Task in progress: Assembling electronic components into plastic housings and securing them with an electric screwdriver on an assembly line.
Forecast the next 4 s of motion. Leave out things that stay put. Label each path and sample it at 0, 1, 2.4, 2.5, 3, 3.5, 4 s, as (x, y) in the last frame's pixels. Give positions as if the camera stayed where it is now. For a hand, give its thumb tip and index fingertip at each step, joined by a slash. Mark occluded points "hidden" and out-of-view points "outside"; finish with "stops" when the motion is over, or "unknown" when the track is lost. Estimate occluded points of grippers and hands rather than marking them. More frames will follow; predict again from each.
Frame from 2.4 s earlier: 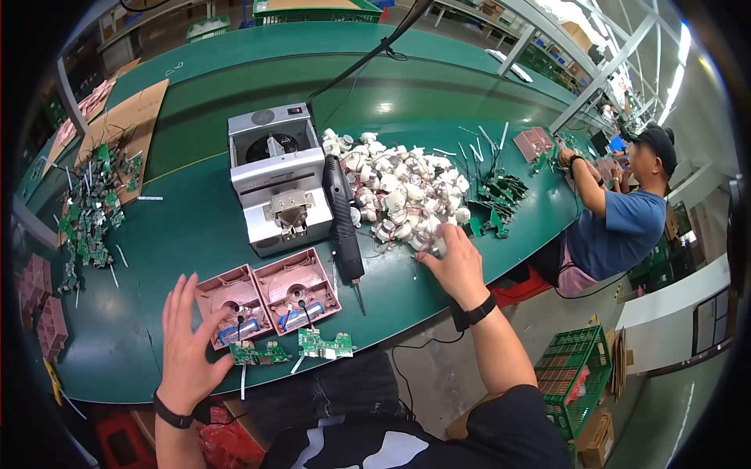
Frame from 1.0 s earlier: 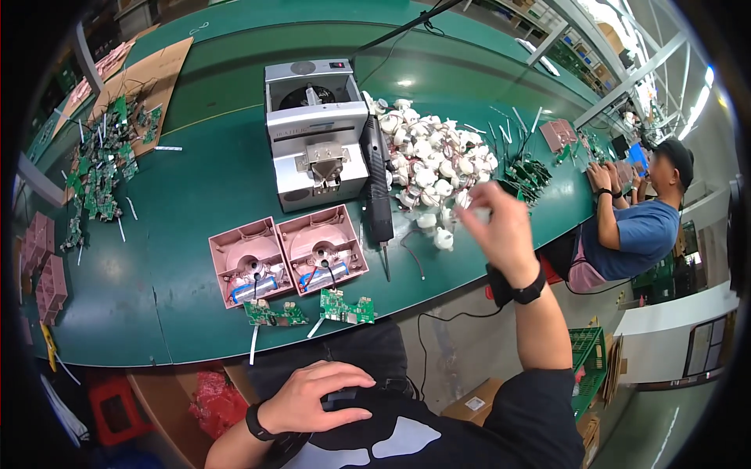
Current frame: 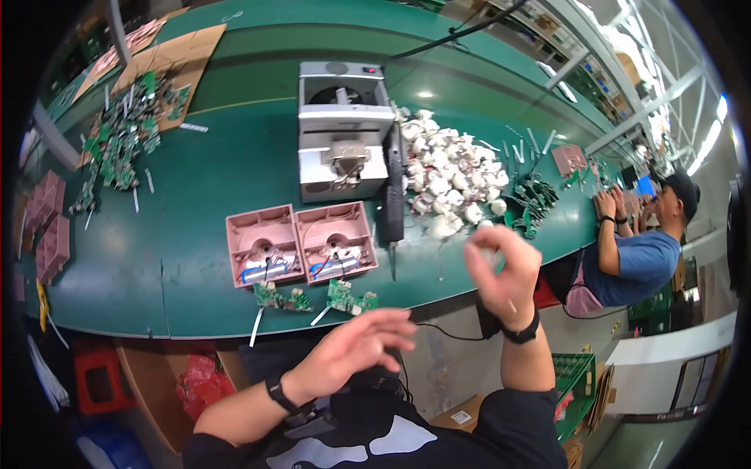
small white round motor: hidden (524, 190) (404, 346) (391, 352) (361, 258) (334, 250) (337, 243)
small white round motor: hidden (487, 262) (382, 368) (372, 374) hidden hidden hidden
left hand: (388, 354)/(406, 321) (460, 331)/(466, 321) (385, 330)/(419, 332) (376, 339)/(411, 340) (347, 334)/(350, 310) (349, 323)/(357, 299) (351, 321)/(358, 301)
right hand: (467, 243)/(480, 225) (516, 191)/(529, 182) (414, 344)/(402, 328) (405, 345)/(397, 329) (377, 270)/(373, 246) (354, 254)/(340, 238) (373, 257)/(350, 247)

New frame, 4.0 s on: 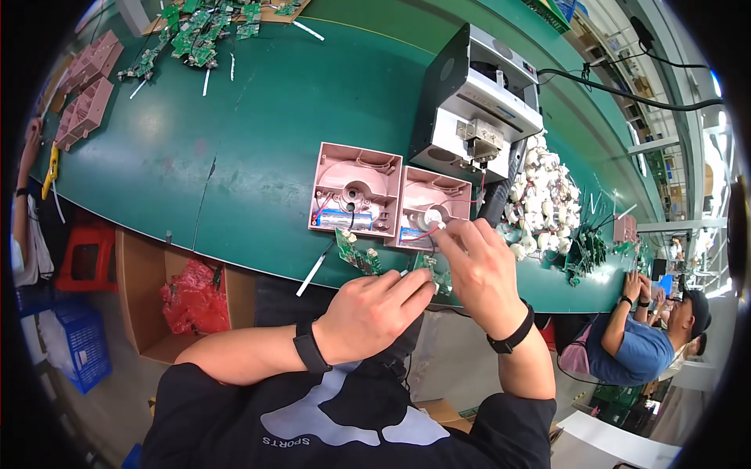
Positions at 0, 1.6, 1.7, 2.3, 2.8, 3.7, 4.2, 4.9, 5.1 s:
black electric screwdriver: (501, 190) (501, 190) (501, 190) (501, 190) (501, 190) (501, 190) (593, 229) (622, 133) (633, 209)
left hand: (410, 301)/(428, 285) (343, 202)/(351, 177) (345, 202)/(353, 178) (344, 210)/(355, 186) (341, 203)/(347, 198) (348, 209)/(377, 153) (354, 211)/(373, 150) (345, 208)/(372, 149) (348, 202)/(370, 153)
right hand: (456, 246)/(441, 228) (361, 305)/(370, 277) (358, 301)/(364, 275) (347, 306)/(353, 271) (347, 309)/(355, 275) (501, 196)/(531, 171) (602, 216)/(610, 194) (626, 108)/(602, 104) (647, 200)/(625, 174)

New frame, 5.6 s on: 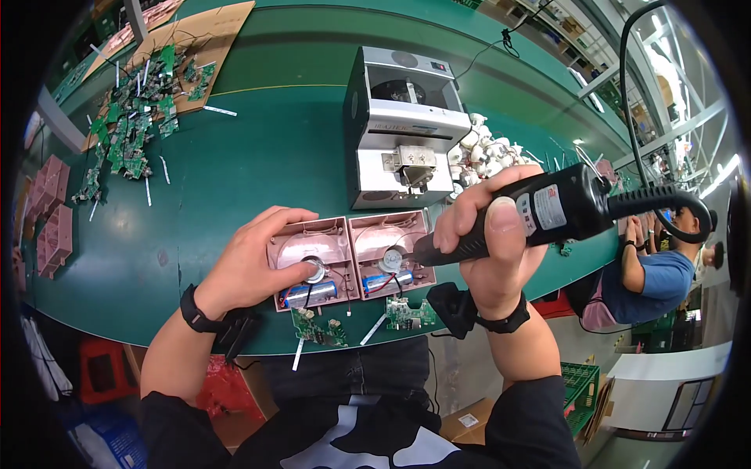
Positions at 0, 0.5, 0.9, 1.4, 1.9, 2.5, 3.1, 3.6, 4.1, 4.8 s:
small white round motor: (312, 270) (314, 266) (316, 271) (323, 266) (322, 266) (321, 267) (322, 267) (327, 266) (330, 264) (323, 268)
black electric screwdriver: (513, 219) (501, 191) (511, 100) (417, 245) (413, 214) (454, 132) (451, 204) (235, 292) (264, 274) (493, 130)
right hand: (498, 211)/(496, 179) (511, 173)/(498, 155) (528, 61)/(494, 63) (486, 209)/(465, 164) (458, 198)/(447, 166) (498, 90)/(476, 92) (602, 132)/(529, 112) (353, 268)/(365, 183) (316, 270)/(348, 192) (551, 74)/(502, 77)

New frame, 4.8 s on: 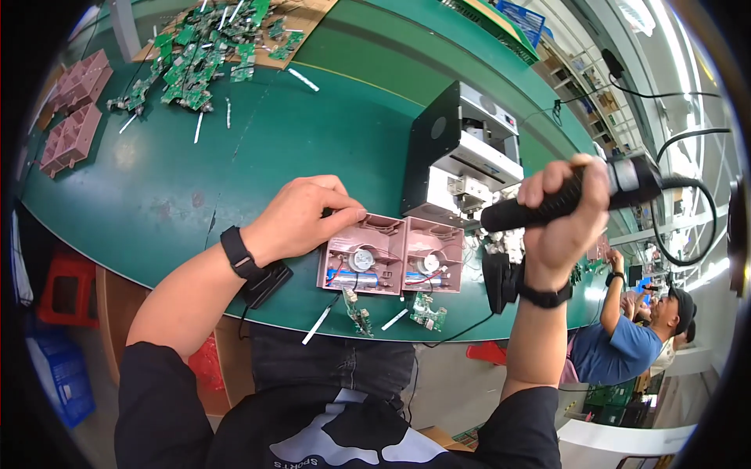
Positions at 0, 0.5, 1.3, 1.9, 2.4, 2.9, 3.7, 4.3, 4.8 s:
pink plastic housing with battery: (363, 253) (358, 256) (367, 254) (364, 242) (361, 224) outside (399, 26) (567, 94) (567, 94)
pink plastic housing with battery: (433, 256) (433, 256) (433, 256) (421, 248) (401, 246) (400, 81) (413, 62) (529, 124) (529, 124)
green circuit board with wire: (358, 313) (358, 313) (358, 313) (362, 320) hidden hidden (388, 71) hidden hidden
green circuit board with wire: (427, 313) (427, 313) (427, 313) (428, 312) (396, 320) (437, 119) (425, 72) (462, 39) (462, 39)
small white round motor: (431, 263) (431, 263) (431, 263) (420, 254) (397, 252) (384, 90) (410, 61) hidden hidden
small white round motor: (361, 259) (361, 259) (361, 259) hidden hidden (289, 49) hidden hidden hidden
black electric screwdriver: (569, 197) (422, 252) (595, 279) (516, 244) (486, 233) (487, 242) stops
pink plastic housing with battery: (79, 127) (79, 127) (79, 127) (79, 127) (79, 127) (79, 127) (79, 127) (79, 127) (95, 134)
left hand: (356, 216)/(357, 215) (363, 217)/(365, 215) (366, 211)/(359, 208) (402, 263)/(368, 257) (363, 242)/(338, 249) (339, 75)/(310, 90) (408, 50)/(394, 48) (117, 112)/(107, 111) (88, 150)/(84, 153)
right hand: (605, 169)/(571, 158) (460, 257)/(442, 186) (613, 255)/(578, 211) (511, 226)/(515, 213) (471, 240)/(505, 202) (502, 302)/(506, 312) (482, 310)/(482, 326) (488, 297)/(490, 312) (489, 296)/(492, 302)

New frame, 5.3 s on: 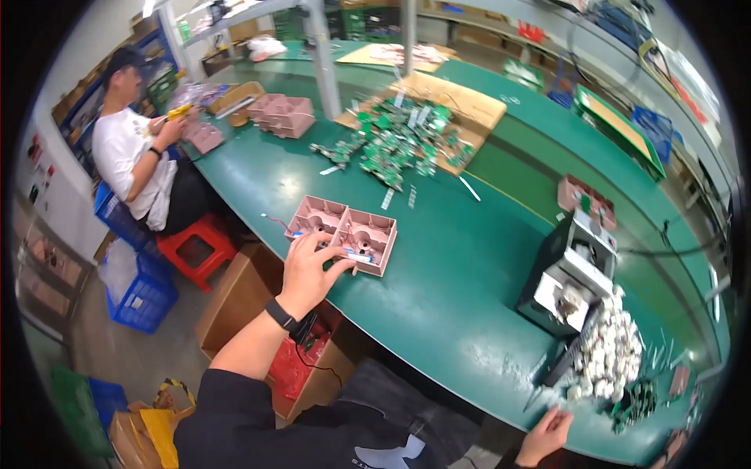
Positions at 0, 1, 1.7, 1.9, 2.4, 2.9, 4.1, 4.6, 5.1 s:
pink plastic housing with battery: (367, 242) (475, 315) (475, 315) (475, 315) (475, 315) (475, 315) (483, 320) (487, 335) (504, 362)
pink plastic housing with battery: (317, 225) (429, 282) stops
green circuit board with wire: hidden (333, 153) (372, 171) (362, 105) (465, 215) (451, 208) (462, 450) (434, 425) (425, 418)
green circuit board with wire: hidden hidden hidden hidden hidden (481, 212) (448, 223) stops
left hand: (348, 264)/(341, 252) (334, 161)/(321, 141) (383, 183)/(376, 157) (388, 118)/(375, 92) (464, 243)/(483, 206) (468, 177)/(476, 194) (450, 333)/(510, 293) (453, 350)/(517, 311) (451, 381)/(488, 364)
right hand: (556, 407)/(553, 417) (555, 416)/(547, 423) (553, 418)/(546, 423) (552, 417)/(544, 424) (552, 417)/(545, 423) (548, 391)/(551, 389) (462, 446)/(486, 438) (451, 430)/(459, 419) (439, 422)/(451, 414)

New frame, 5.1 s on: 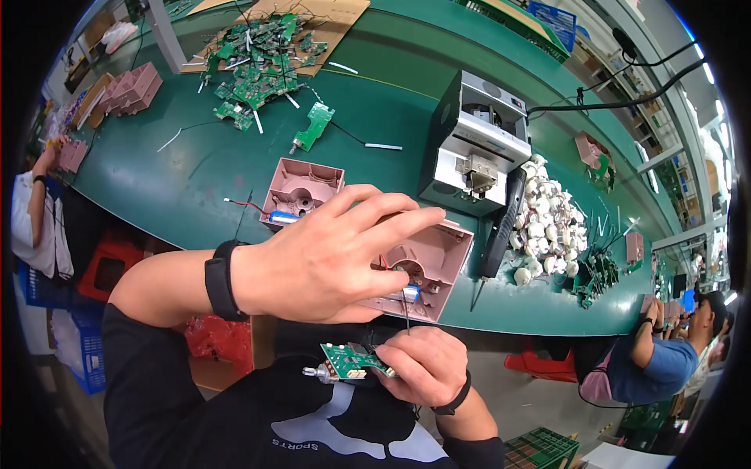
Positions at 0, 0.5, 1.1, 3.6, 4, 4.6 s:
pink plastic housing with battery: (419, 267) (420, 265) (400, 269) (416, 237) stops
green circuit board with wire: (354, 360) (368, 339) (410, 358) (387, 295) stops
green circuit board with wire: (313, 127) (313, 127) (313, 127) (267, 119) (276, 168) (396, 278)
left hand: (367, 307)/(401, 274) (368, 311)/(397, 286) (369, 312)/(399, 288) (275, 155)/(265, 118) (296, 220)/(279, 171) (351, 309)/(336, 225)
right hand: (377, 357)/(382, 347) (374, 368)/(384, 366) (397, 301)/(394, 279) unknown

